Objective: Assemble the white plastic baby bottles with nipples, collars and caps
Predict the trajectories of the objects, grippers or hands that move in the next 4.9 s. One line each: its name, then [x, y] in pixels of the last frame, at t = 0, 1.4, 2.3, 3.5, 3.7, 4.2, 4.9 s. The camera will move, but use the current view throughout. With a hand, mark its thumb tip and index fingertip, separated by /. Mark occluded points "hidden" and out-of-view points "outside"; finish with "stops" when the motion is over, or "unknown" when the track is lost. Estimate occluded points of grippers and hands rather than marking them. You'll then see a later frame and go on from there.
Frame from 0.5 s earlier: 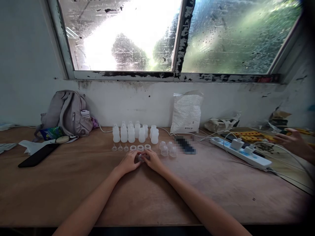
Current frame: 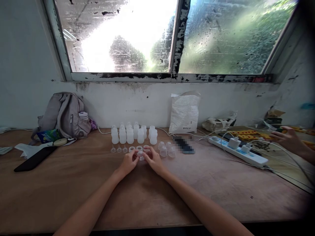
right hand: [144, 154]/[143, 150] [143, 157]/[142, 155] [142, 157]/[141, 157] [143, 157]/[142, 158] [142, 157]/[142, 159] [144, 158]/[141, 156] [144, 160]/[141, 155]

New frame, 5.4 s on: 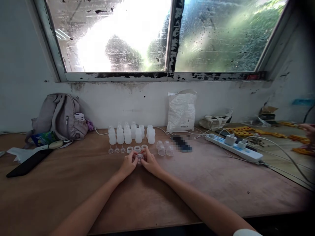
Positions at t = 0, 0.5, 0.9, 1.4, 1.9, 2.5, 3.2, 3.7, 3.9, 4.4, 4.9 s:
clear silicone nipple: [139, 157] [140, 159] [140, 159] [138, 158] [136, 160] [137, 155] [136, 158] [135, 152] [136, 159] [135, 156] [135, 155]
left hand: [138, 158]/[139, 157] [138, 159]/[138, 159] [138, 159]/[139, 158] [138, 159]/[138, 157] [136, 160]/[137, 157] [136, 161]/[137, 150] [137, 157]/[136, 156] [136, 154]/[136, 150] [138, 158]/[137, 156] [137, 156]/[137, 154] [136, 155]/[136, 152]
right hand: [143, 160]/[141, 155] [141, 159]/[139, 158] [142, 160]/[140, 158] [141, 160]/[138, 158] [141, 163]/[137, 159] [138, 160]/[140, 154] [140, 161]/[138, 153] [152, 141]/[150, 138] [153, 135]/[150, 134] [145, 128]/[141, 125] [145, 127]/[143, 128]

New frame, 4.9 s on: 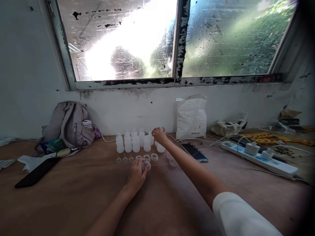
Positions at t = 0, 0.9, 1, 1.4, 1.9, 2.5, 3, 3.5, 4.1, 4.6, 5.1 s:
clear silicone nipple: [146, 165] [144, 161] [145, 160] [147, 158] [152, 163] [152, 164] [153, 164] [153, 163] [153, 163] [152, 164] [154, 166]
white screw collar: [147, 166] [145, 163] [145, 161] [148, 159] [152, 166] [153, 167] [153, 167] [153, 166] [153, 166] [152, 167] [154, 169]
white plastic baby bottle: [152, 139] [157, 171] [158, 173] [155, 173] [153, 177] [153, 178] [153, 177] [154, 176] [154, 176] [153, 178] [155, 180]
left hand: [147, 165]/[147, 163] [144, 162]/[146, 158] [144, 161]/[145, 156] [148, 162]/[146, 156] [155, 170]/[151, 159] [154, 170]/[152, 159] [152, 172]/[154, 159] [149, 168]/[150, 159] [149, 166]/[147, 158] [145, 164]/[146, 159] [147, 165]/[148, 159]
right hand: [154, 134]/[152, 134] [164, 166]/[162, 165] [162, 167]/[160, 165] [153, 178]/[152, 163] [151, 184]/[149, 167] [150, 184]/[148, 167] [150, 184]/[149, 167] [151, 184]/[149, 167] [151, 184]/[149, 167] [151, 186]/[148, 170] [152, 187]/[149, 173]

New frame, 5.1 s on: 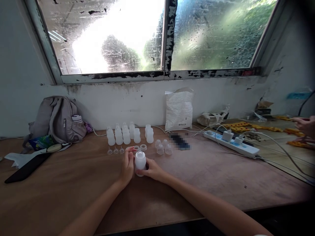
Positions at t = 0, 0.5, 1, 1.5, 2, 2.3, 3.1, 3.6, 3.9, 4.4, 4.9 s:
clear silicone nipple: [140, 154] [146, 140] hidden hidden hidden hidden hidden [143, 141] [143, 141] [151, 146] [152, 143]
white screw collar: [140, 157] [145, 144] [150, 152] [153, 158] [152, 157] [150, 155] [144, 146] [142, 145] [142, 145] [148, 149] [149, 146]
white plastic baby bottle: [141, 166] [143, 156] [145, 162] [147, 173] [148, 169] [147, 164] [139, 154] [139, 153] [139, 155] [142, 156] [139, 152]
clear dome cap: [160, 149] [160, 149] [160, 149] [160, 149] [160, 149] [160, 149] [160, 149] [157, 151] [149, 153] [157, 140] [153, 144]
left hand: [133, 153]/[135, 148] [146, 161]/[145, 153] [147, 168]/[148, 161] [147, 179]/[156, 175] [152, 177]/[152, 171] [151, 173]/[150, 161] [141, 162]/[139, 153] [143, 159]/[140, 153] [144, 160]/[141, 153] [146, 162]/[143, 154] [141, 156]/[134, 146]
right hand: [138, 172]/[136, 161] [145, 154]/[142, 152] [151, 148]/[147, 148] [149, 155]/[146, 153] [148, 153]/[148, 151] [146, 151]/[146, 149] [142, 144]/[142, 144] [158, 147]/[159, 147] [150, 152]/[151, 147] [160, 139]/[160, 134] [154, 145]/[152, 140]

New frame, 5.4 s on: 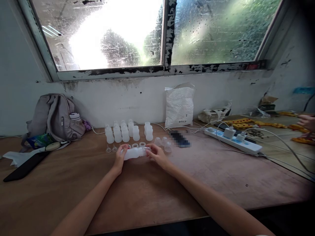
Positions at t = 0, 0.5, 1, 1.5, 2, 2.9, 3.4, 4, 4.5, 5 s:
clear silicone nipple: [147, 151] [146, 156] [147, 157] [150, 156] [153, 163] hidden hidden hidden hidden hidden
white screw collar: [143, 151] [143, 156] [143, 157] [146, 156] [149, 163] [150, 170] [149, 170] [148, 170] [149, 167] [148, 155]
white plastic baby bottle: [133, 153] [132, 157] [134, 158] [136, 158] [138, 163] [138, 169] [137, 169] [137, 168] [139, 165] [138, 158]
clear dome cap: [148, 151] [147, 156] [147, 156] [150, 156] [154, 163] [155, 169] [154, 170] [153, 170] [154, 167] [151, 154]
left hand: [127, 147]/[129, 146] [125, 150]/[126, 154] [127, 150]/[128, 155] [130, 150]/[132, 155] [132, 153]/[134, 158] [130, 159]/[134, 163] [129, 159]/[134, 162] [128, 157]/[133, 160] [131, 154]/[135, 157] [136, 152]/[138, 154]
right hand: [146, 151]/[145, 147] [146, 157]/[145, 153] [146, 157]/[146, 154] [151, 144]/[147, 152] [150, 144]/[147, 156] [149, 151]/[148, 164] [147, 151]/[148, 165] [147, 154]/[148, 164] [149, 148]/[149, 160] [149, 148]/[147, 153]

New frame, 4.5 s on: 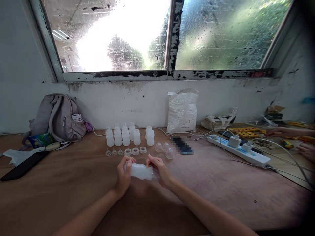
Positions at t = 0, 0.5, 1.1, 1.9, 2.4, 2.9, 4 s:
white screw collar: [149, 174] [148, 161] [150, 157] [145, 112] [140, 126] stops
white plastic baby bottle: [138, 171] [138, 163] [140, 161] [143, 118] [140, 131] stops
clear dome cap: [155, 174] [152, 161] [154, 156] [145, 109] [139, 123] stops
left hand: [131, 160]/[135, 162] [136, 157]/[138, 159] [138, 165]/[136, 159] [139, 163]/[140, 162] unknown
right hand: [150, 154]/[149, 167] [150, 154]/[147, 159] [150, 147]/[148, 152] [144, 109]/[145, 106] [139, 125]/[138, 121] [139, 141]/[133, 138] [143, 154]/[142, 148]

